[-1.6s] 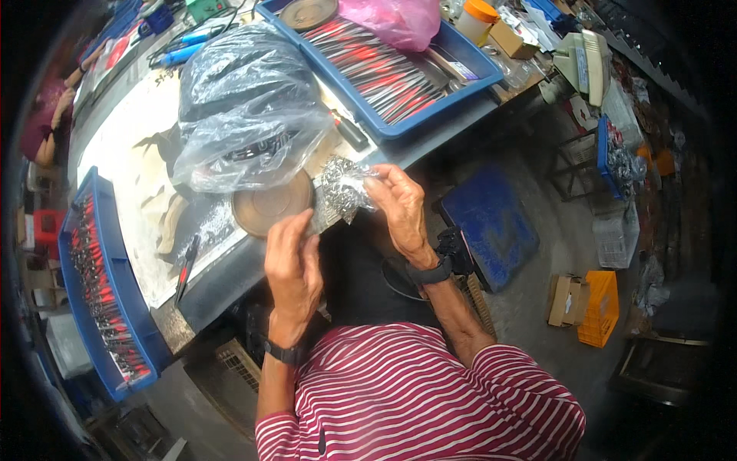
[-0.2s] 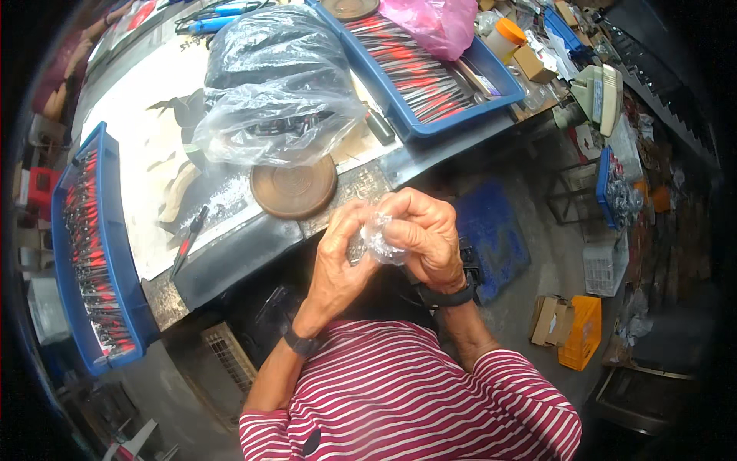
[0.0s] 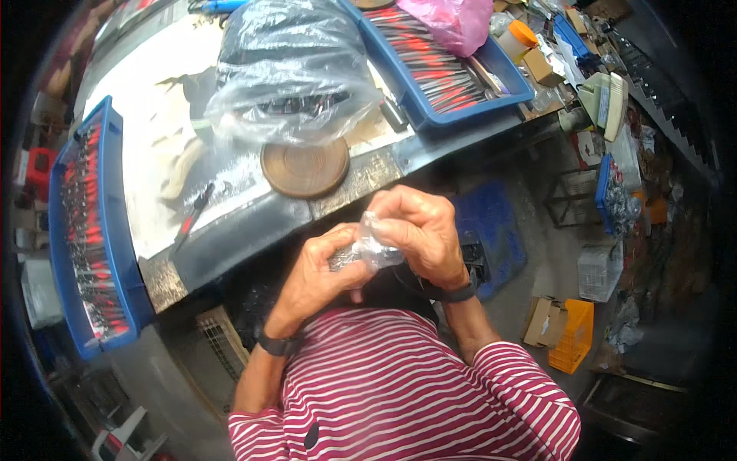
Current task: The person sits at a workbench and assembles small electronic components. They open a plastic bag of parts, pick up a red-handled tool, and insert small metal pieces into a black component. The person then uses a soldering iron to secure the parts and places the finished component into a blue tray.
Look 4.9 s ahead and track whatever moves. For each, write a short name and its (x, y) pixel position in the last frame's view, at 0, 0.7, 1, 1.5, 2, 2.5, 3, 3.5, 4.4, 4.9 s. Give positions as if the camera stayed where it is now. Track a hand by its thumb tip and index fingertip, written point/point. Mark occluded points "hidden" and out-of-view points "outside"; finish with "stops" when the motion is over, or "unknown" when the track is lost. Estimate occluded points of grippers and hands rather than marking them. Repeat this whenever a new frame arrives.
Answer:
small clear plastic bag of metal parts: (365, 249) (325, 282) (326, 280) (329, 275) (328, 275) (339, 278) (339, 279) (336, 281) (328, 277) (333, 307)
thin white bag tie: hidden hidden hidden hidden hidden hidden (345, 270) (344, 275) (336, 276) (347, 301)
left hand: (370, 271)/(377, 245) (339, 288)/(349, 276) (345, 291)/(350, 281) (343, 287)/(338, 269) (349, 291)/(345, 273) (349, 293)/(354, 279) (342, 273)/(343, 274) (336, 273)/(342, 281) (327, 281)/(328, 272) (336, 315)/(349, 303)
right hand: (375, 227)/(370, 223) (342, 281)/(330, 275) (338, 273)/(333, 264) (339, 270)/(337, 266) (342, 266)/(339, 265) (359, 246)/(356, 242) (353, 268)/(351, 269) (352, 277)/(349, 277) (336, 307)/(341, 313) (355, 300)/(355, 309)

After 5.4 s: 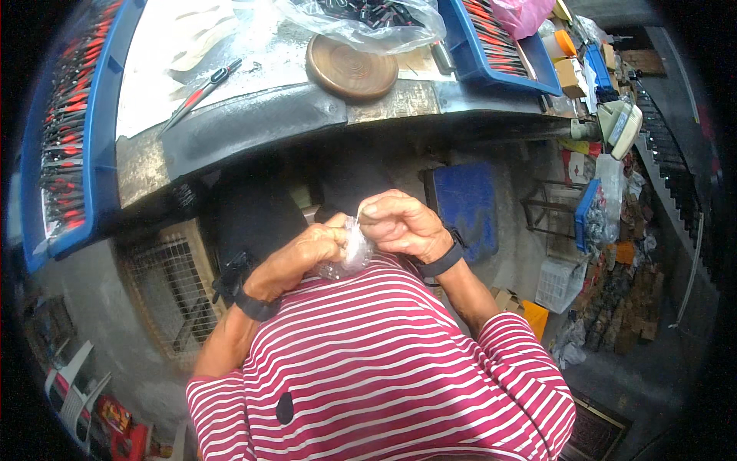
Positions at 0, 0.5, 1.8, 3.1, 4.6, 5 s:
small clear plastic bag of metal parts: (349, 251) (349, 229) (341, 220) (349, 230) (359, 230) (357, 260)
thin white bag tie: (357, 219) (365, 213) hidden (362, 230) (365, 214) (368, 231)
left hand: (344, 255)/(355, 259) (360, 237)/(356, 224) (323, 208)/(331, 197) (347, 240)/(353, 227) (358, 218)/(362, 212) (357, 253)/(366, 253)
right hand: (368, 212)/(384, 219) (375, 200)/(369, 209) (379, 216)/(369, 231) (380, 208)/(362, 212) (377, 226)/(363, 226) (383, 228)/(372, 236)

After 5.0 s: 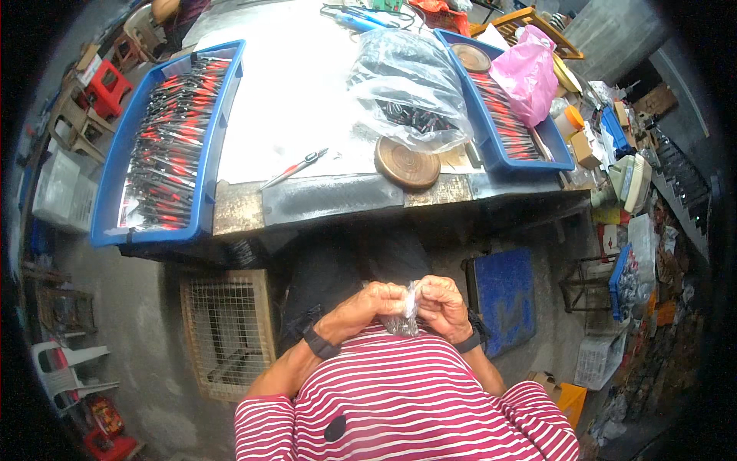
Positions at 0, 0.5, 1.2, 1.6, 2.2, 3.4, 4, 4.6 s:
small clear plastic bag of metal parts: (404, 313) (393, 304) (393, 303) (385, 310) (391, 314) (386, 295) (420, 232) (446, 181)
thin white bag tie: (415, 290) (411, 280) (407, 284) (407, 292) (408, 304) hidden hidden hidden
left hand: (405, 307)/(412, 310) (407, 288)/(405, 293) (397, 270)/(401, 276) (391, 287)/(403, 290) (400, 307)/(407, 301) (390, 294)/(394, 290) (431, 224)/(432, 205) (441, 158)/(442, 146)
right hand: (427, 288)/(418, 294) (425, 276)/(418, 281) (429, 284)/(421, 289) (416, 297)/(400, 301) (429, 286)/(412, 280) (568, 248)/(574, 219) (440, 231)/(417, 203) (459, 182)/(447, 162)

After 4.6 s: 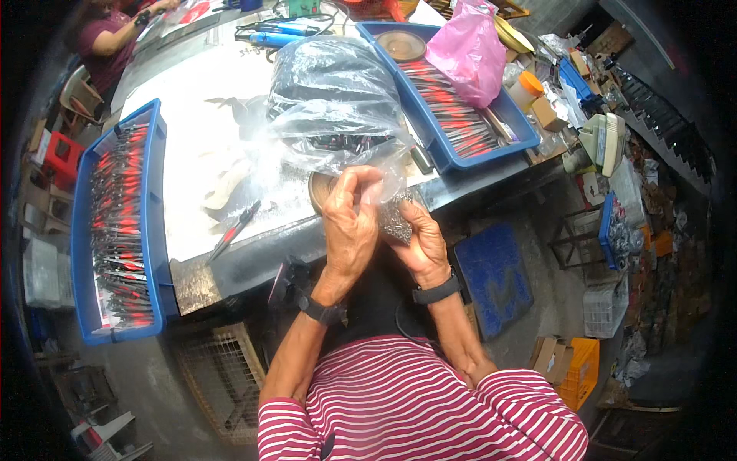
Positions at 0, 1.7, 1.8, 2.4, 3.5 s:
small clear plastic bag of metal parts: (390, 207) (353, 187) (354, 186) (358, 190) (358, 193)
left hand: (377, 187)/(376, 173) (336, 164)/(337, 160) (335, 162)/(337, 157) (356, 191)/(348, 189) (344, 178)/(335, 163)
right hand: (406, 203)/(390, 180) (371, 166)/(365, 154) (372, 165)/(366, 153) (373, 172)/(369, 166) (363, 179)/(363, 180)

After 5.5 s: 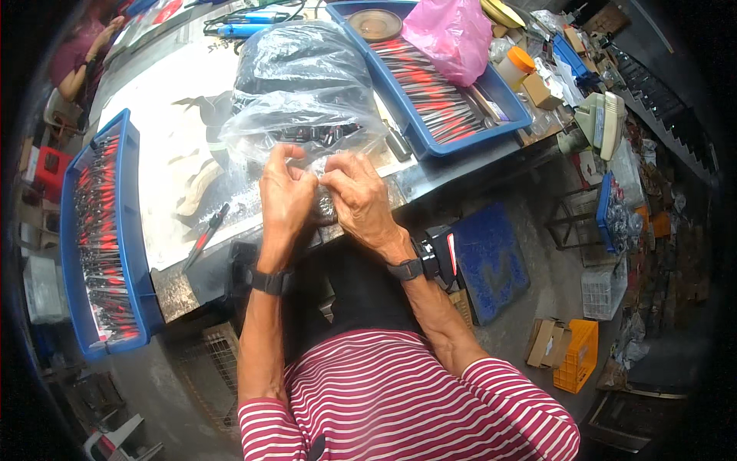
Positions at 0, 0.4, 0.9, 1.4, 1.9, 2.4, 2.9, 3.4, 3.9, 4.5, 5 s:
small clear plastic bag of metal parts: (321, 191) (317, 185) (324, 184) (328, 181) (331, 176) (331, 176) (331, 176) (331, 176) (331, 176) hidden hidden
red-handled metal tool with black cap: (205, 237) (205, 237) (205, 237) (205, 237) (210, 233) (214, 232) (204, 223) (322, 313) (340, 339) (341, 352) (342, 353)
tiny metal screw: hidden hidden hidden hidden hidden hidden hidden (338, 288) (356, 319) (363, 338) (363, 340)
left hand: (309, 174)/(299, 154) (286, 163)/(274, 150) (310, 177)/(299, 149) (276, 198)/(270, 162) (219, 233)/(211, 221) (216, 223)/(215, 217) (211, 222)/(207, 211) (327, 312)/(332, 304) (346, 334)/(352, 331) (349, 346)/(354, 350) (350, 348)/(354, 349)
right hand: (333, 185)/(327, 179) (345, 205)/(342, 197) (337, 179)/(330, 165) (341, 179)/(334, 161) (327, 199)/(318, 187) (296, 230)/(289, 221) (292, 244)/(283, 237) (339, 286)/(326, 287) (359, 317)/(351, 320) (365, 339)/(359, 339) (363, 341)/(358, 342)

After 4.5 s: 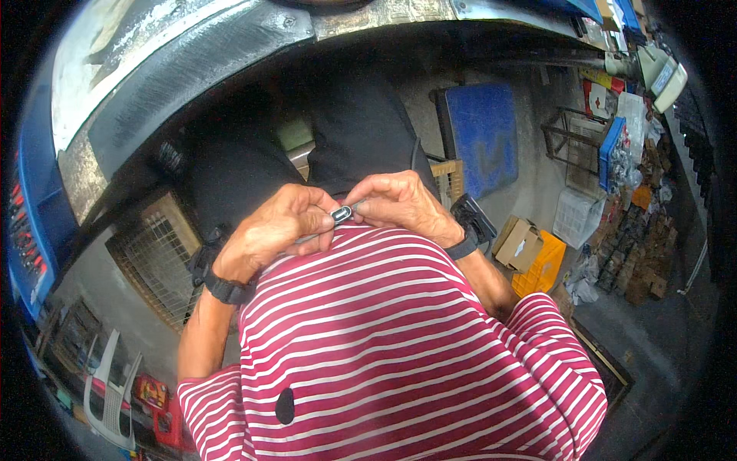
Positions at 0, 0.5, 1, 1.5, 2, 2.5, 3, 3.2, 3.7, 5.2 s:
red-handled metal tool with black cap: (321, 227) (322, 228) (323, 228) (322, 225) (322, 220) (321, 209) (318, 210) (316, 208) (316, 207) (303, 178)
left hand: (336, 218)/(340, 224) (336, 221)/(340, 223) (341, 224)/(340, 223) (333, 221)/(335, 223) (331, 221)/(329, 208) (336, 216)/(332, 200) (335, 215)/(332, 197) (332, 216)/(330, 198) (330, 214)/(330, 199) (322, 182)/(317, 164)
right hand: (358, 209)/(348, 208) (355, 212)/(346, 212) (357, 216)/(346, 211) (352, 225)/(339, 207) (352, 224)/(344, 206) (349, 216)/(344, 197) (347, 214)/(344, 197) (347, 215)/(342, 197) (348, 213)/(341, 200) (353, 163)/(346, 145)

